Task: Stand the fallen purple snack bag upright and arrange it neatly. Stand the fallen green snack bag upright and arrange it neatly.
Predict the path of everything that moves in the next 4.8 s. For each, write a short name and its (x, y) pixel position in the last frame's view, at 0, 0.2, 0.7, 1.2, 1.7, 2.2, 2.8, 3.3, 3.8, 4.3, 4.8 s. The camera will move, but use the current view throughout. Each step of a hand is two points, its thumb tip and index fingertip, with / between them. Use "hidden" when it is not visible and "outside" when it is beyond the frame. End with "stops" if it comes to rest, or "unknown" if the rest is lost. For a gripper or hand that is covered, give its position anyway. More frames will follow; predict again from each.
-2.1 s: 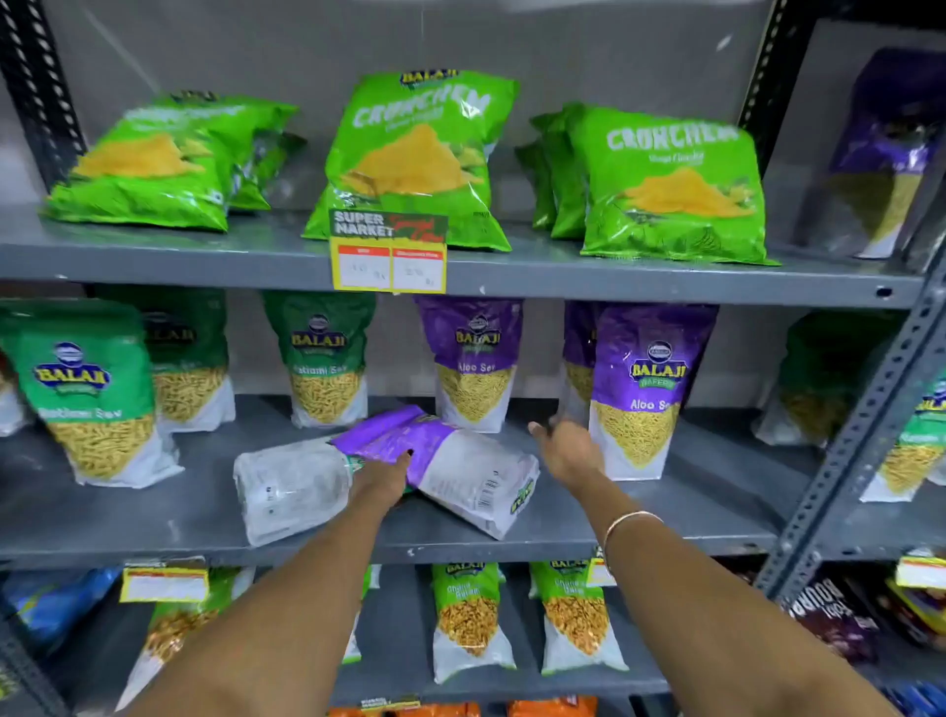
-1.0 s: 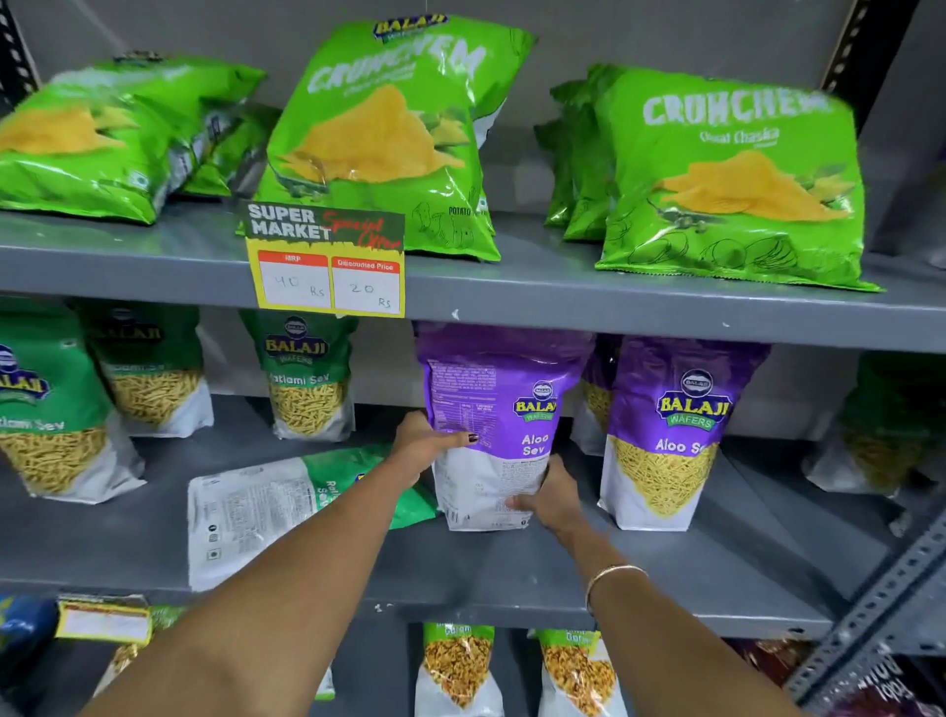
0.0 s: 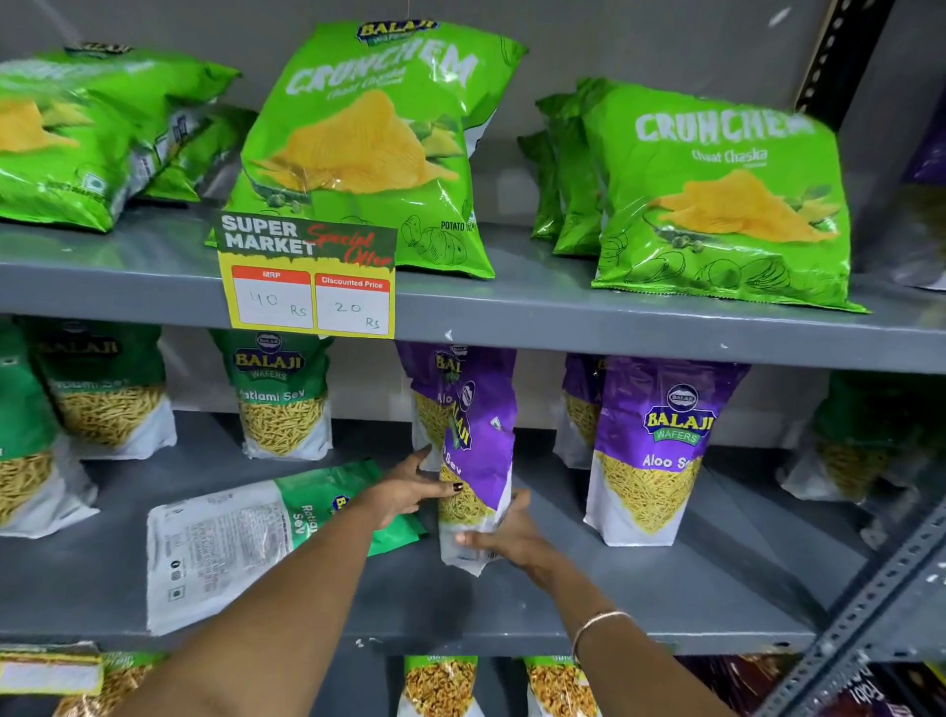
purple Aloo Sev snack bag: (477, 455) (488, 453) (485, 446) (499, 443) stops
green Ratlami Sev snack bag: (270, 535) (270, 535) (270, 535) (303, 529) (281, 538) (273, 437) (263, 430) (264, 443) (275, 435) (263, 428) (263, 428)
green Ratlami Sev snack bag: (22, 436) (22, 436) (22, 436) (22, 436) (22, 436) (22, 436) (22, 436) (22, 436) (22, 436) (22, 436) (27, 413)
left hand: (457, 495)/(442, 456) (460, 494)/(435, 453) (461, 508)/(430, 479) (264, 489)/(251, 494) (194, 534)/(174, 548) (201, 517)/(207, 479) (218, 531)/(226, 491) (211, 490)/(222, 499) (242, 491)/(240, 462) (152, 509)/(134, 495) outside
right hand: (460, 543)/(492, 499) (488, 537)/(495, 492) (502, 521)/(504, 477) (443, 553)/(458, 579) (306, 511)/(312, 511) (271, 416)/(305, 400) (247, 534)/(281, 500) (226, 532)/(281, 484) (278, 509)/(305, 466) (299, 510)/(301, 512) (6, 494)/(77, 459)

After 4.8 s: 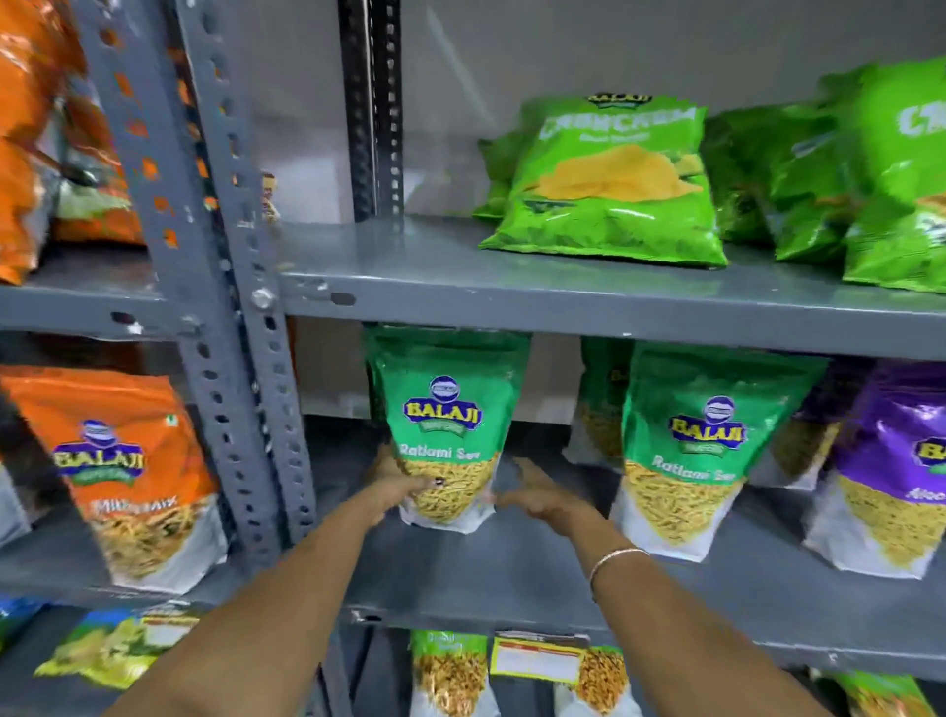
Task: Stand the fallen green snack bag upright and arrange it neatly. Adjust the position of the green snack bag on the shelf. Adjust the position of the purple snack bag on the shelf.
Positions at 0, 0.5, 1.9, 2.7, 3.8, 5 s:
purple Aloo Sev snack bag: (891, 470) (891, 470) (891, 470) (891, 470) (895, 462) outside
green Ratlami Sev snack bag: (701, 448) (701, 448) (687, 446) (704, 492) (689, 498) (689, 498)
green Ratlami Sev snack bag: (445, 424) (455, 462) (424, 486) stops
left hand: (429, 492)/(408, 464) (435, 542)/(405, 496) (676, 501)/(612, 443) (681, 559)/(635, 521) (881, 602)/(800, 583) outside/(918, 553)
right hand: (483, 498)/(497, 467) (467, 536)/(489, 500) (705, 522)/(726, 489) (735, 580)/(727, 537) (914, 559)/outside outside

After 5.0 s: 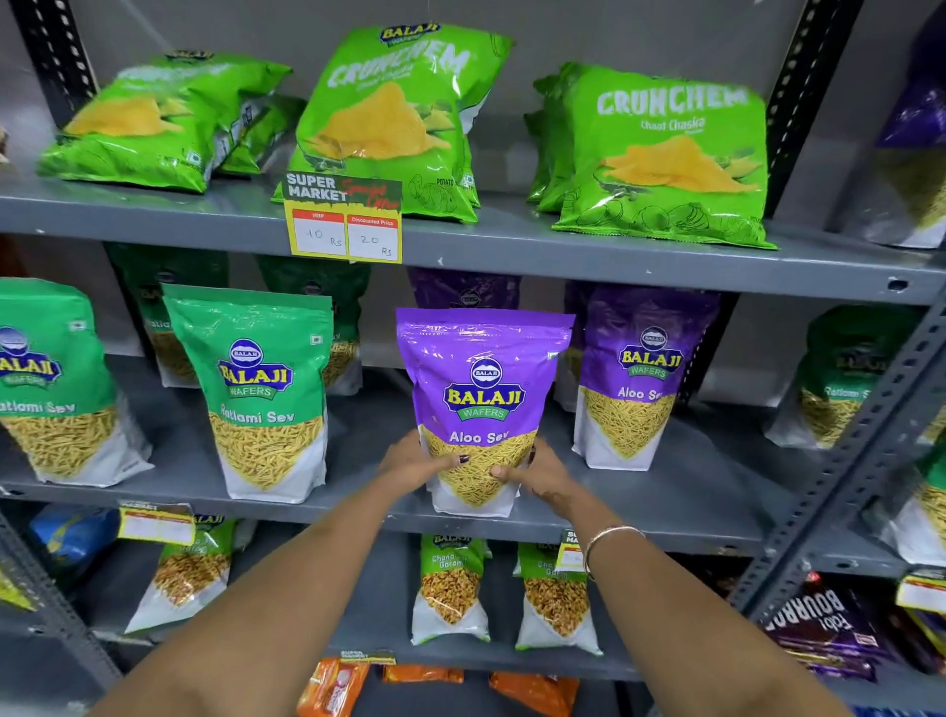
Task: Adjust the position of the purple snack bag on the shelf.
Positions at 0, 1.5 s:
purple Aloo Sev snack bag: (636, 378) (654, 411)
left hand: (466, 457)/(448, 436) (631, 464)/(600, 451)
right hand: (490, 476)/(512, 446) (667, 466)/(688, 450)

